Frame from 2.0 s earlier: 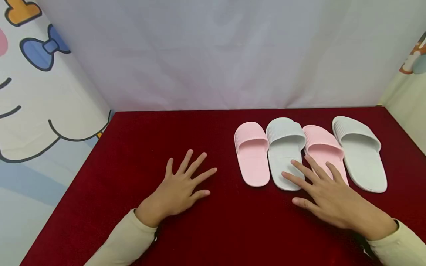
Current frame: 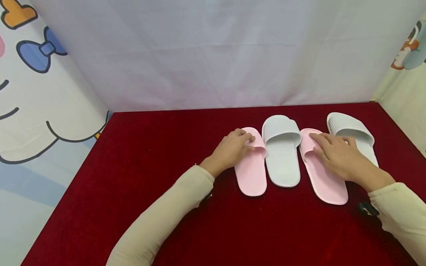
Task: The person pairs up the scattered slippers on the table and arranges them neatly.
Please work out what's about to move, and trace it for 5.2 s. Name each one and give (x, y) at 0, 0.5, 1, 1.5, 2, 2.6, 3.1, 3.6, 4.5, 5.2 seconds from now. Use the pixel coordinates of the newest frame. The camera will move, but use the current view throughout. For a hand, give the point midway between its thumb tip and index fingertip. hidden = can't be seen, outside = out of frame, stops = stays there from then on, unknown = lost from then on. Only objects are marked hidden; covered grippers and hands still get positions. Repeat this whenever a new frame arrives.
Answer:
pink slipper: (250, 162) (249, 170) (249, 174) (249, 175) (253, 178) (258, 184) (262, 189) (258, 190) (214, 190) (193, 189)
pink slipper: (323, 166) (326, 175) (328, 181) (328, 182) (327, 183) (315, 188) (306, 193) (301, 194) (254, 190) (232, 187)
left hand: (248, 144) (247, 151) (247, 154) (247, 154) (251, 156) (256, 159) (260, 164) (256, 164) (215, 165) (195, 164)
right hand: (303, 140) (306, 148) (312, 154) (316, 156) (313, 156) (301, 159) (293, 162) (289, 164) (245, 163) (223, 162)

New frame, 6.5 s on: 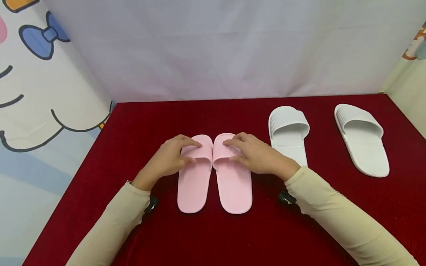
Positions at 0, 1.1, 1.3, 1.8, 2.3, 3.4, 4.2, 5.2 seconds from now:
white slipper: (363, 140) (363, 140) (363, 140) (363, 140) (363, 140) (363, 140) (363, 141) (351, 143)
left hand: (196, 152) (199, 153) (203, 150) (229, 144) (258, 148) (280, 123) (288, 119) (286, 118)
right hand: (224, 151) (292, 158) (298, 158) (318, 155) (338, 141) (346, 117) (345, 116) (336, 118)

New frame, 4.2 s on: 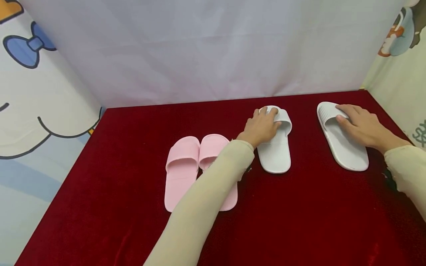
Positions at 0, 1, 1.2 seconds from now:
white slipper: (343, 136) (332, 138) (320, 137)
right hand: (327, 112) (318, 115) (308, 113)

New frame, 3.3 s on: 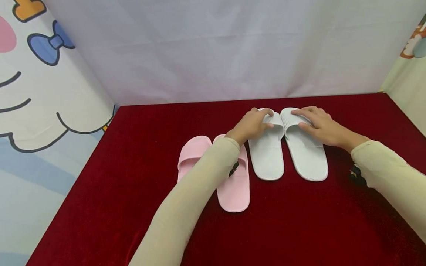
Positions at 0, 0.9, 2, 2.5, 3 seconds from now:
white slipper: (266, 144) (266, 150) (270, 165) (269, 172) (268, 176)
white slipper: (305, 144) (308, 151) (315, 165) (313, 173) (313, 177)
left hand: (267, 121) (269, 126) (273, 138) (271, 144) (270, 148)
right hand: (287, 120) (288, 125) (295, 137) (294, 143) (293, 148)

